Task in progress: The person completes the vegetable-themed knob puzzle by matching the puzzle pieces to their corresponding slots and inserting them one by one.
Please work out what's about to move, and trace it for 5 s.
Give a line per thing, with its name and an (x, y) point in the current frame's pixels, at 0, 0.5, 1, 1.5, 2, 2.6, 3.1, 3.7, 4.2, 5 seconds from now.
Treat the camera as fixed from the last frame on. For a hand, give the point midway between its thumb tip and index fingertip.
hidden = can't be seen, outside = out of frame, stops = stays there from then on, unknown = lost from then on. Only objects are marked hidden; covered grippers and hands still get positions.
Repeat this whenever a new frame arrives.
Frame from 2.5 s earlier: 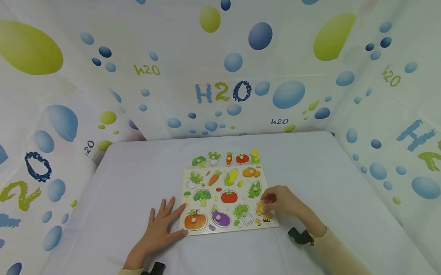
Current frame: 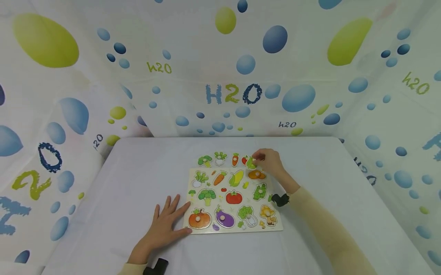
yellow corn puzzle piece: (253, 162) (237, 177) stops
right hand: (247, 160) (232, 173) (230, 177) (229, 178) (230, 178) (232, 175) (244, 156) (241, 160) (242, 159) (242, 164)

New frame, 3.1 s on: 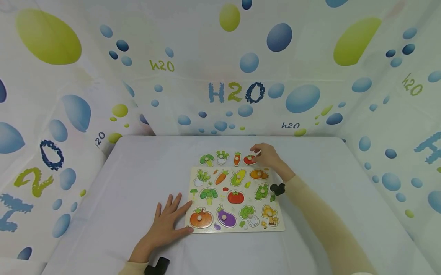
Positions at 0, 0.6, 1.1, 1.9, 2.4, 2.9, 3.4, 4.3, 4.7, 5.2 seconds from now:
red tomato puzzle piece: (250, 160) (250, 161) (250, 160) (249, 164) (239, 187) (235, 198) stops
right hand: (246, 155) (243, 159) (244, 159) (243, 164) (233, 186) (228, 196) (228, 196) (227, 194) (231, 159) (233, 158)

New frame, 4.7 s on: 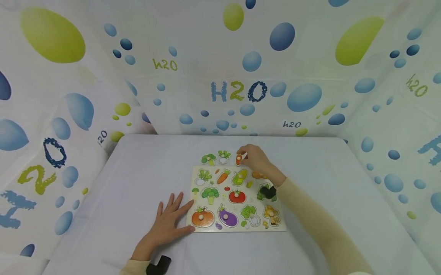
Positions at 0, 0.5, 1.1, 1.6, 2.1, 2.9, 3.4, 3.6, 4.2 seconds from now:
orange carrot puzzle piece: (238, 159) (239, 160) (238, 160) (237, 159) (228, 168) (220, 179) stops
right hand: (233, 159) (234, 158) (232, 160) (232, 159) (222, 167) (215, 179) stops

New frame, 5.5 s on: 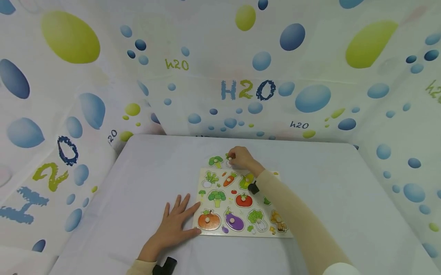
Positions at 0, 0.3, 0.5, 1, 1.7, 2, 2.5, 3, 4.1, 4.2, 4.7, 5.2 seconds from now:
white radish puzzle piece: (231, 161) (230, 161) (230, 161) (225, 158) (208, 182) stops
right hand: (224, 160) (223, 160) (224, 159) (218, 157) (202, 180) (201, 182) (202, 181) (202, 181) (211, 160) stops

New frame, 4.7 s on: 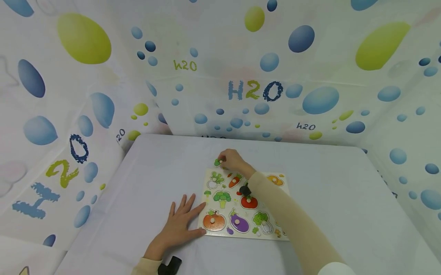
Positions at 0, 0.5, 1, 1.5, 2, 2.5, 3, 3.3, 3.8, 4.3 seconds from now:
green broccoli puzzle piece: (221, 162) (221, 162) (223, 160) (230, 162) (228, 179) (225, 194) stops
right hand: (214, 163) (214, 162) (216, 158) (223, 162) (222, 180) (220, 194) (216, 196) (218, 196) (217, 196) (223, 189)

